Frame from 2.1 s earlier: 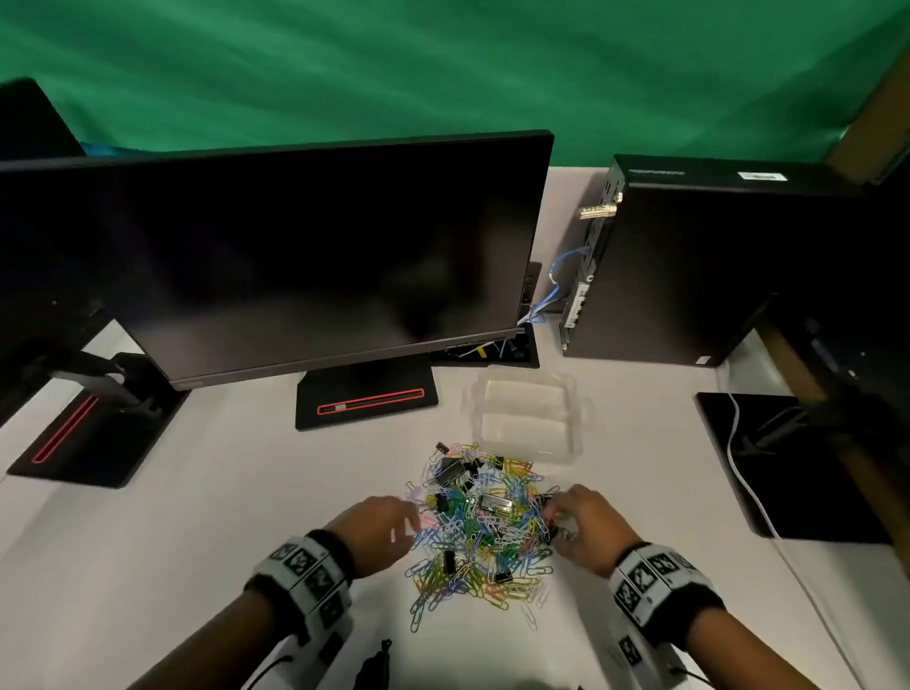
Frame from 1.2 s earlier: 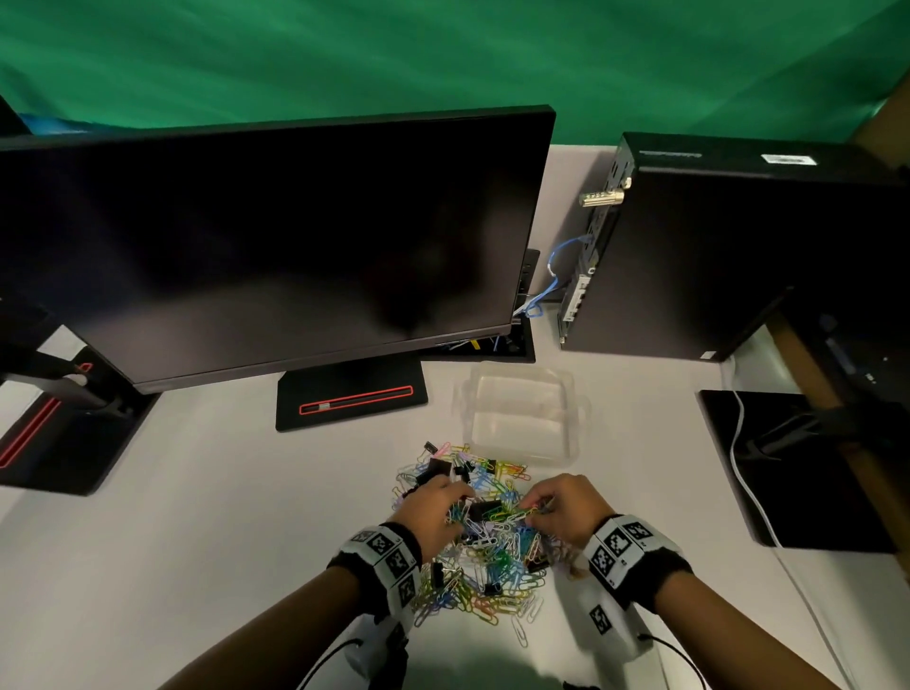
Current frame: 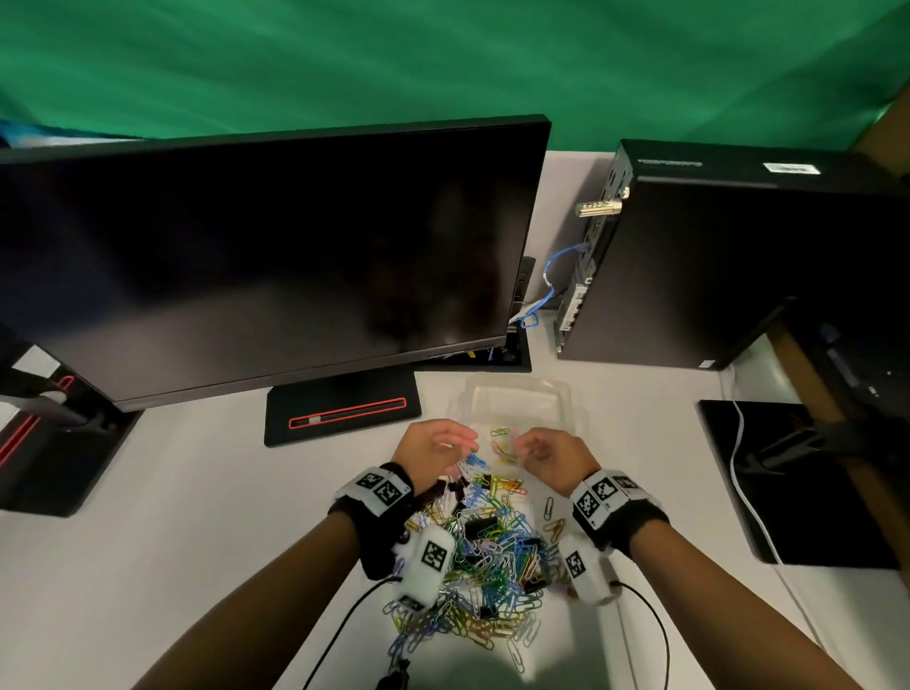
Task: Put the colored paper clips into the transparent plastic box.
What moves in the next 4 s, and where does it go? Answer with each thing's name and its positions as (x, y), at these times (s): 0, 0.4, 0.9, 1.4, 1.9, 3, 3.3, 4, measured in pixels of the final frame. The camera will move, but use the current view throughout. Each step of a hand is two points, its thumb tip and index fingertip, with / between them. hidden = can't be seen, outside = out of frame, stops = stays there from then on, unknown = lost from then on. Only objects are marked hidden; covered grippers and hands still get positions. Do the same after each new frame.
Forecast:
pile of colored paper clips: (483, 562) (483, 562) (483, 562) (492, 564) (480, 573) (467, 561) (465, 560) (468, 574)
left hand: (469, 446)/(475, 438) (475, 424)/(493, 417) (472, 442)/(495, 433) (487, 533)/(496, 497) (461, 519)/(471, 484) (390, 559)/(410, 515) (410, 583)/(431, 517) (438, 545)/(445, 532)
right hand: (527, 462)/(517, 457) (520, 489)/(504, 484) (549, 482)/(532, 477) (505, 577)/(506, 495) (516, 542)/(517, 534) (544, 468)/(523, 461) (508, 571)/(493, 513) (497, 548)/(495, 542)

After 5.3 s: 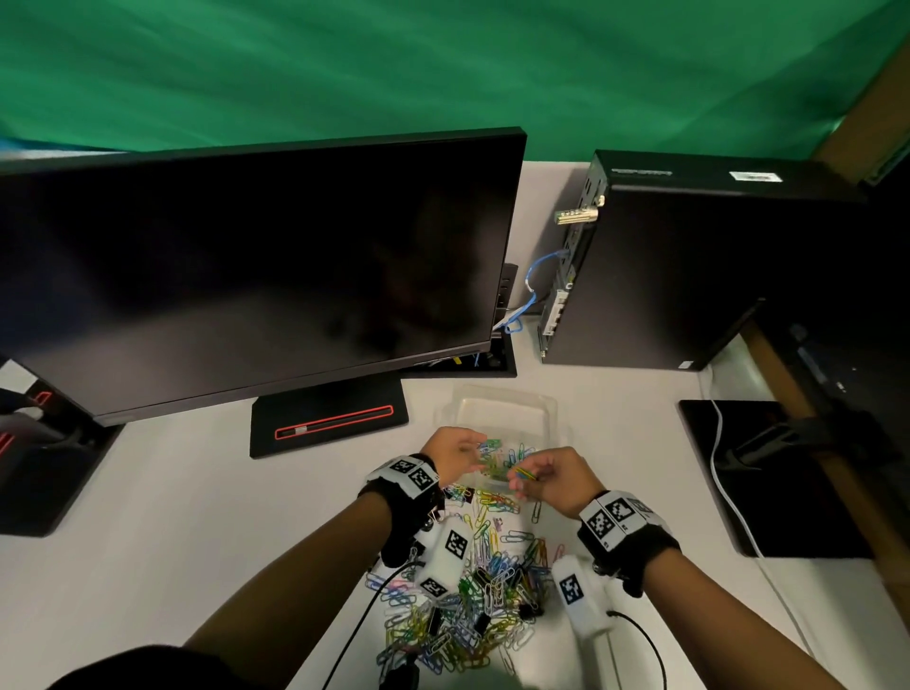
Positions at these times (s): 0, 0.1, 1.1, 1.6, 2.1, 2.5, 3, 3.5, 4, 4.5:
pile of colored paper clips: (476, 586) (476, 586) (476, 586) (476, 586) (476, 586) (440, 599) (479, 609) stops
left hand: (473, 457)/(482, 442) (468, 456)/(475, 438) (488, 525)/(493, 522) (497, 532)/(497, 526) (379, 483)/(381, 484) (367, 512)/(362, 483) (492, 632)/(483, 538) (482, 569)/(478, 537) (466, 539)/(470, 540) (473, 586)/(473, 520)
right hand: (510, 488)/(507, 483) (517, 477)/(512, 468) (541, 518)/(521, 513) (557, 544)/(526, 522) (533, 545)/(522, 517) (494, 591)/(484, 508) (488, 592)/(489, 556) (510, 557)/(509, 553) (506, 589)/(503, 526) (508, 571)/(502, 557)

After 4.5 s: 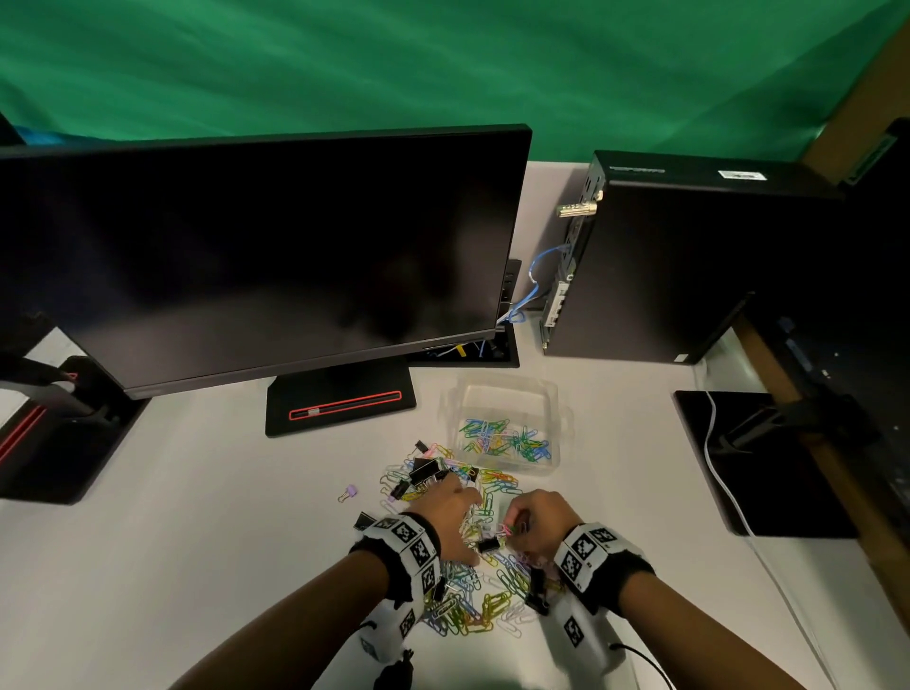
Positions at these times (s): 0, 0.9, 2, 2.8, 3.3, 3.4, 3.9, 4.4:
pile of colored paper clips: (483, 566) (485, 551) (485, 551) (479, 572) (483, 587) (483, 588) (468, 588) (468, 588)
small bunch of colored paper clips: (509, 528) (535, 443) hidden hidden hidden hidden hidden hidden
small bunch of colored paper clips: hidden hidden hidden hidden (487, 536) (487, 540) (529, 507) (524, 425)
left hand: (477, 557)/(477, 497) (471, 501)/(471, 496) (488, 424)/(508, 418) (464, 591)/(477, 505) (471, 549)/(478, 518) (468, 543)/(475, 517) (459, 507)/(470, 502) (474, 422)/(483, 418)
right hand: (510, 543)/(505, 531) (529, 454)/(532, 444) (526, 439)/(514, 442) (529, 535)/(494, 491) (505, 572)/(500, 523) (506, 567)/(501, 530) (524, 509)/(519, 500) (521, 428)/(517, 426)

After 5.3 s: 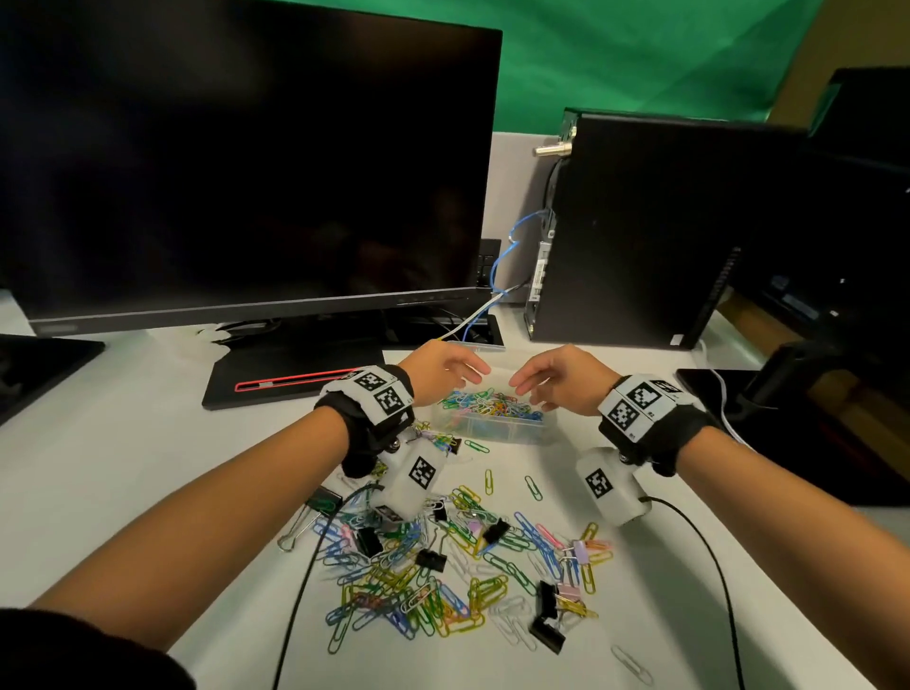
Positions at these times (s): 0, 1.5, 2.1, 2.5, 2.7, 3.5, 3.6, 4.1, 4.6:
black binder clip: (546, 599) (546, 599) (546, 599) (546, 599) (546, 599) (546, 599) (546, 599) (557, 548) (635, 554)
left hand: (448, 380)/(480, 374) (473, 467)/(480, 451) (339, 453)/(348, 453) (322, 462)/(329, 456) (385, 465)/(392, 453) (488, 519)/(488, 501) (487, 520)/(488, 503) (477, 511)/(474, 503) (516, 512)/(523, 513)
right hand: (541, 392)/(514, 389) (577, 565)/(551, 548) (569, 596)/(539, 578) (564, 576)/(556, 566) (577, 513)/(569, 506) (563, 519)/(551, 502) (545, 553)/(537, 537) (555, 579)/(543, 548) (638, 579)/(636, 561)

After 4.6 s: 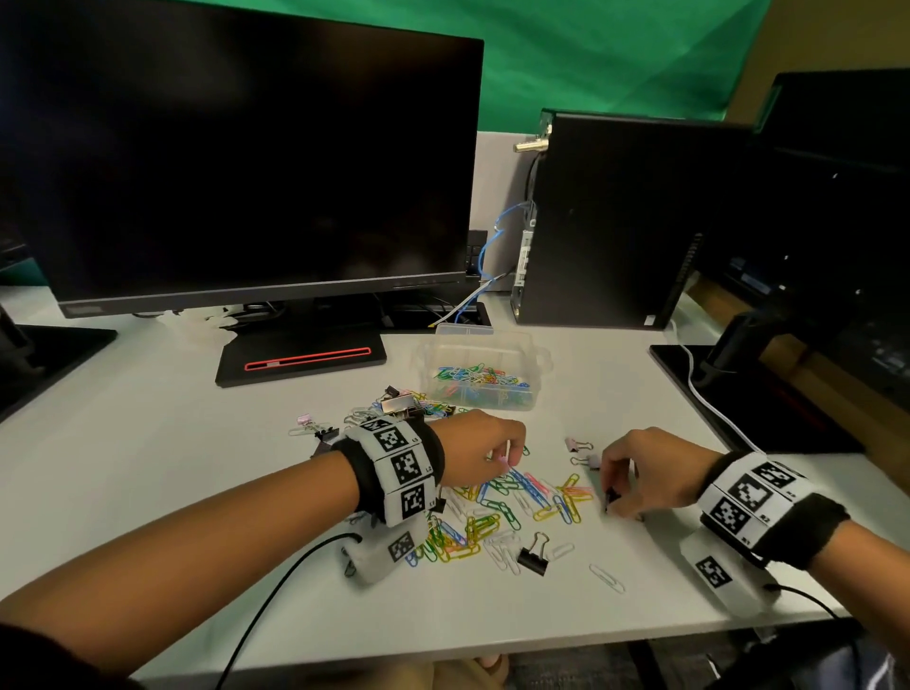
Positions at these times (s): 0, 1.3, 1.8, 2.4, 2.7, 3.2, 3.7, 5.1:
pile of colored paper clips: (481, 512) (481, 512) (481, 512) (481, 512) (457, 507) (486, 507) (489, 496) (481, 501)
black binder clip: (532, 561) (568, 419) (577, 423) stops
black binder clip: (432, 503) (432, 503) (433, 503) (399, 489) hidden hidden hidden hidden
left hand: (506, 458)/(512, 461) (327, 439)/(332, 429) (427, 494)/(441, 481) (404, 481)/(406, 482) (426, 531)/(439, 471) (452, 533)/(471, 469) (499, 544)/(491, 476) (465, 349)/(479, 347)
right hand: (612, 512)/(610, 496) (582, 435)/(568, 416) (593, 421)/(573, 426) (498, 446)/(470, 431) (490, 479)/(457, 465) (551, 551)/(509, 465) (498, 519)/(492, 479) (512, 361)/(503, 368)

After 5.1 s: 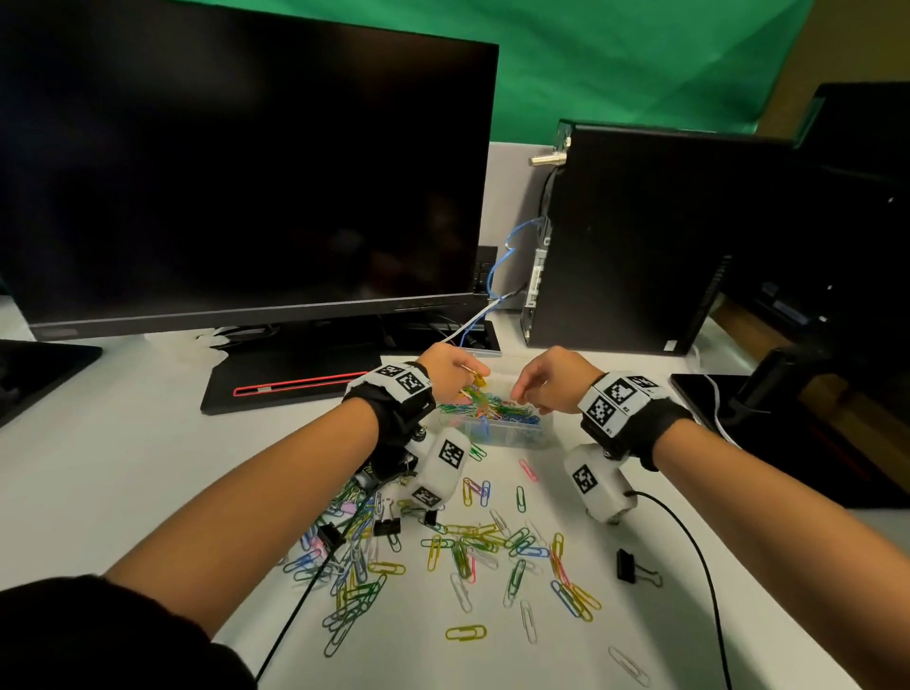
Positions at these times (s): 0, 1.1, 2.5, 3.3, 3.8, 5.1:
pile of colored paper clips: (483, 552) (483, 552) (483, 552) (483, 552) (483, 552) (506, 575)
left hand: (470, 380)/(486, 377) (422, 525)/(450, 506) (396, 549)/(404, 529) (415, 538)/(414, 510) (412, 577)/(452, 553) (488, 577)/(502, 510)
right hand: (522, 395)/(512, 402) (497, 490)/(464, 467) (489, 533)/(456, 534) (485, 491)/(448, 460) (494, 410)/(490, 416) (536, 554)/(489, 533)

